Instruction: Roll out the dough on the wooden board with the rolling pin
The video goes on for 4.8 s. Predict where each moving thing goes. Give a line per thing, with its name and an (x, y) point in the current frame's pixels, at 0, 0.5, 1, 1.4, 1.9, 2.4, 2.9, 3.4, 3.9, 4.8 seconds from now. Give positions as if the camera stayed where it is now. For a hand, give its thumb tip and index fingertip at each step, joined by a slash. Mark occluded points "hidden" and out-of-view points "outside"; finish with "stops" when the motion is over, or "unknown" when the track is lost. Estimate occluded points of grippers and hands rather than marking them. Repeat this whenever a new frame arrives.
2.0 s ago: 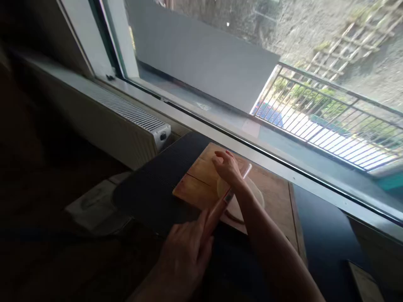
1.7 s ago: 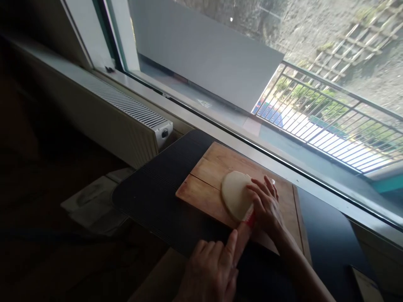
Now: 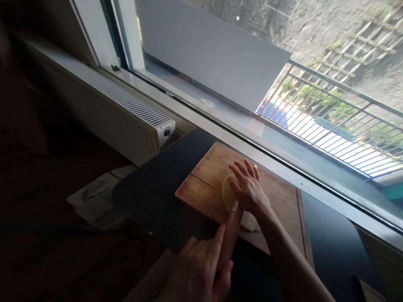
wooden rolling pin with red and white label: (236, 211) (251, 216) (229, 202) (241, 214) (250, 215) (232, 213) (237, 213) (251, 214) (229, 209) (238, 205)
left hand: (223, 261)/(228, 225) (232, 274)/(244, 234) (215, 247)/(219, 215) (234, 274)/(248, 252) (244, 279)/(257, 267) (226, 281)/(242, 265) (229, 283)/(245, 266) (254, 289)/(255, 278) (215, 280)/(229, 262) (220, 206)/(224, 194)
right hand: (230, 178)/(229, 166) (258, 193)/(256, 179) (216, 164)/(221, 155) (239, 181)/(234, 170) (246, 186)/(242, 176) (214, 173)/(216, 161) (223, 176)/(221, 165) (249, 188)/(243, 178) (216, 176)/(217, 165) (255, 200)/(257, 184)

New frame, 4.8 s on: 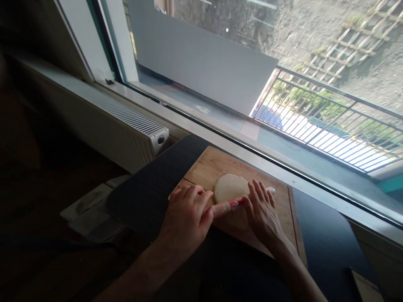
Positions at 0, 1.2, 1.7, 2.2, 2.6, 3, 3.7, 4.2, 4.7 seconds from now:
wooden rolling pin with red and white label: (229, 206) (220, 178) (238, 199) (240, 192) (237, 177) (238, 189) (234, 186) (221, 183) (217, 185)
left hand: (210, 206)/(214, 195) (220, 176)/(213, 180) (229, 201)/(234, 189) (231, 187)/(232, 177) (240, 167)/(234, 163) (238, 192)/(236, 177) (233, 188)/(232, 176) (211, 197)/(216, 182) (209, 204)/(209, 187)
right hand: (246, 200)/(248, 184) (224, 156)/(225, 154) (253, 214)/(256, 196) (255, 203)/(260, 189) (257, 167)/(256, 165) (256, 199)/(259, 184) (249, 188)/(249, 178) (222, 156)/(224, 153) (214, 155)/(214, 153)

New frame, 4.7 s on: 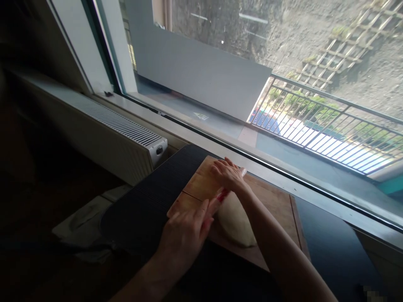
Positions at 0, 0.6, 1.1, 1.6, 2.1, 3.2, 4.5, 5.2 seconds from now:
wooden rolling pin with red and white label: (219, 198) (221, 215) (233, 216) (227, 212) (258, 220) (249, 225) (257, 222) (252, 202)
left hand: (211, 220)/(210, 201) (221, 261)/(229, 235) (227, 272)/(237, 261) outside/(218, 272) (278, 203)/(271, 200) (241, 207)/(242, 192) (267, 201)/(259, 191) (261, 190)/(254, 180)
right hand: (215, 166)/(214, 163) (214, 182)/(209, 181) (231, 191)/(228, 180) (220, 188)/(221, 174) (259, 261)/(261, 230) (258, 287)/(247, 267) (276, 273)/(275, 249) (273, 218)/(274, 206)

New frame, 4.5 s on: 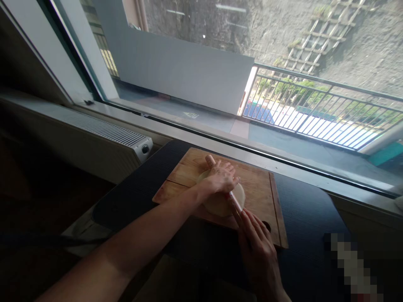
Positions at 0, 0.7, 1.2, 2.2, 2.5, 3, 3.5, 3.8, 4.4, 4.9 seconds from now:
wooden rolling pin with red and white label: (231, 195) (229, 181) (214, 188) (207, 182) (209, 197) (204, 178) (203, 193) (197, 187) (195, 194) (208, 213)
left hand: (240, 177)/(236, 171) (236, 169)/(232, 162) (214, 182)/(216, 175) (209, 171)/(206, 164) (207, 203)/(211, 188) (200, 180)/(199, 169) (188, 204)/(197, 190) (179, 203)/(185, 187) (169, 216)/(173, 198) (178, 239)/(186, 215)
right hand: (244, 231)/(241, 212) (244, 190)/(248, 181) (228, 209)/(233, 191) (227, 162)/(230, 158) (234, 202)/(239, 184) (217, 156)/(221, 151) (219, 176)/(222, 166) (199, 156)/(205, 151) (203, 163)/(206, 157) (233, 208)/(236, 188)

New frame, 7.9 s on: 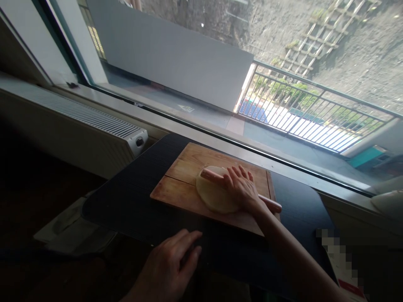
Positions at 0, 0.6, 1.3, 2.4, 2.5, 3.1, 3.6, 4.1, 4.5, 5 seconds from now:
wooden rolling pin with red and white label: (239, 189) (239, 183) (238, 184) (239, 176) (238, 182) (237, 179) (236, 192) (236, 197) (231, 181) (199, 179)
left hand: (198, 252)/(203, 237) (221, 161)/(221, 160) (222, 162)/(218, 157) (229, 157)/(225, 155) (229, 167)/(225, 160) (228, 161)/(225, 158) (223, 184)/(220, 175) (220, 196)/(219, 181) (225, 175)/(218, 175) (186, 167)/(180, 172)
right hand: (228, 177)/(228, 169) (231, 170)/(233, 163) (234, 166)/(236, 158) (245, 162)/(246, 160) (243, 174)/(245, 168) (242, 168)/(243, 165) (241, 193)/(240, 183) (237, 212)/(242, 192) (232, 173)/(233, 171) (228, 170)/(228, 164)

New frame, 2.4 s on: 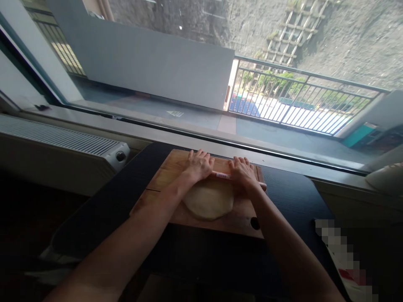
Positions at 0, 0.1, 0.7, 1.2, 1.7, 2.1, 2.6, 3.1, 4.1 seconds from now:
wooden rolling pin with red and white label: (227, 177) (225, 183) (225, 180) (222, 195) (222, 201) (216, 184) (182, 187) (177, 193) (188, 212)
left hand: (213, 158)/(211, 157) (213, 170)/(210, 163) (212, 163)/(210, 160) (207, 189)/(204, 179) (204, 202)/(203, 186) (208, 179)/(203, 179) (165, 177)/(161, 183) (174, 197)/(177, 184) (177, 232)/(180, 206)
right hand: (230, 161)/(234, 159) (228, 174)/(232, 168) (227, 168)/(230, 164) (227, 196)/(228, 184) (223, 217)/(228, 194) (217, 176)/(219, 173) (212, 172)/(213, 166) (202, 195)/(204, 177) (186, 178)/(190, 173)

